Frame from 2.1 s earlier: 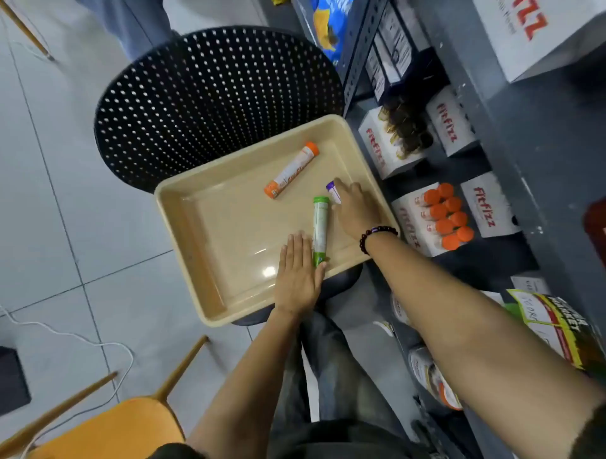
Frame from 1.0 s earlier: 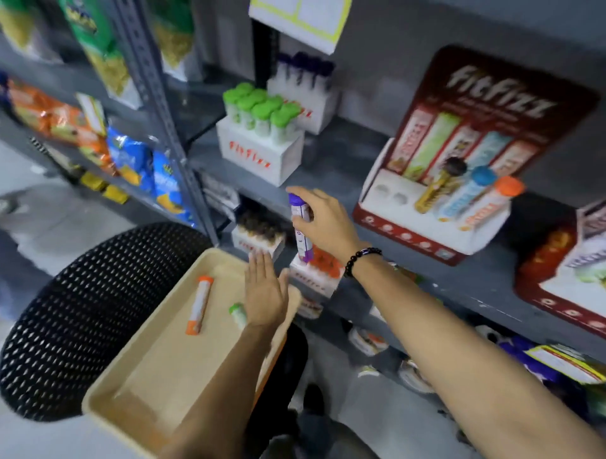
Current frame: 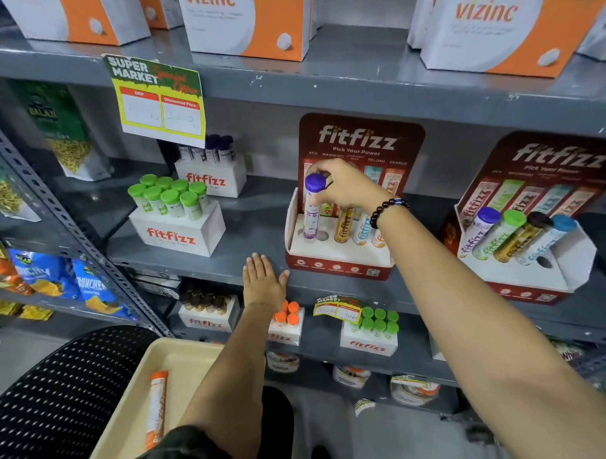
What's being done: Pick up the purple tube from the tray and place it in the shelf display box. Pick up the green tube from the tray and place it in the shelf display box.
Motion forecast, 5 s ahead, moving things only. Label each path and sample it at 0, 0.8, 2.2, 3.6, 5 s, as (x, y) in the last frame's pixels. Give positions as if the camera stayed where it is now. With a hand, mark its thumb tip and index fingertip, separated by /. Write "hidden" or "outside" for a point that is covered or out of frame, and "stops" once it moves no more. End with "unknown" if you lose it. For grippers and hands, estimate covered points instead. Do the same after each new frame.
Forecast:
green-capped tube: (201, 412) (201, 412) (201, 412) (215, 388) (333, 202)
left hand: (285, 270)/(262, 254) (284, 270)/(262, 253) (239, 341)/(216, 325) (225, 448)/outside (296, 269)/(273, 252)
right hand: (310, 203)/(305, 181) (311, 188)/(303, 182) (211, 272)/(201, 265) (200, 376)/(196, 369) (334, 184)/(320, 176)

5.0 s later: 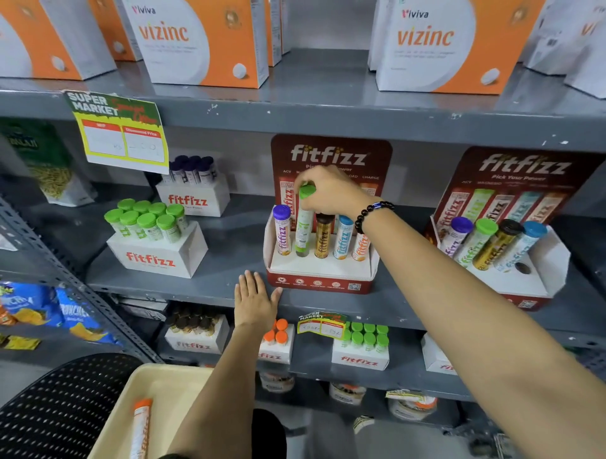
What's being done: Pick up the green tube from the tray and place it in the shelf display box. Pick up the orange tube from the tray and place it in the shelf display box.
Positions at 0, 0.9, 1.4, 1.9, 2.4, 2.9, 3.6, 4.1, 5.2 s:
orange-capped tube: (140, 431) (140, 431) (140, 431) (140, 431) (140, 431) (140, 431) (137, 442) (147, 442) (262, 303)
left hand: (278, 287)/(255, 271) (279, 287)/(256, 270) (279, 287)/(256, 270) (279, 288)/(256, 269) (241, 313)/(216, 296) (170, 454)/outside outside outside (275, 358)/(253, 362)
right hand: (306, 202)/(292, 195) (304, 210)/(298, 192) (305, 219)/(294, 202) (306, 221)/(296, 206) (225, 230)/(222, 207) (153, 384)/(151, 379) (130, 418)/(134, 415) (132, 419)/(140, 412) (255, 279)/(244, 263)

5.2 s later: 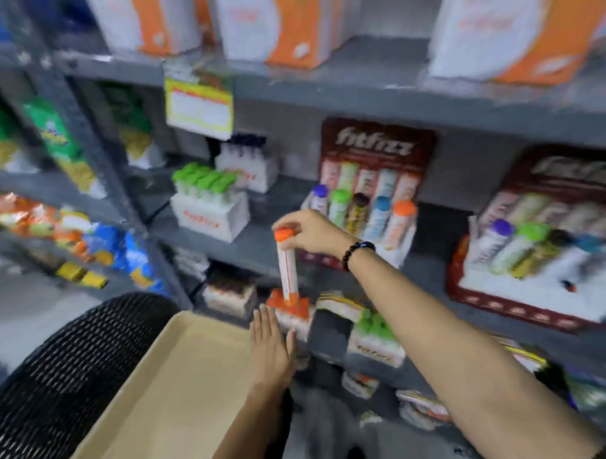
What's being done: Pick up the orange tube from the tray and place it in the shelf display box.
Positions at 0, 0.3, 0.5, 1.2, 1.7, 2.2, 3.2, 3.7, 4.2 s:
orange-capped tube: (288, 268) (437, 246) (531, 261) outside outside outside outside (601, 269) outside
left hand: (293, 321)/(273, 323) (417, 311)/(381, 283) (471, 316)/(427, 288) (464, 308)/(431, 282) stops
right hand: (285, 246)/(277, 231) (435, 223)/(429, 202) (533, 236)/(522, 212) outside outside outside outside (601, 258)/(605, 237) outside

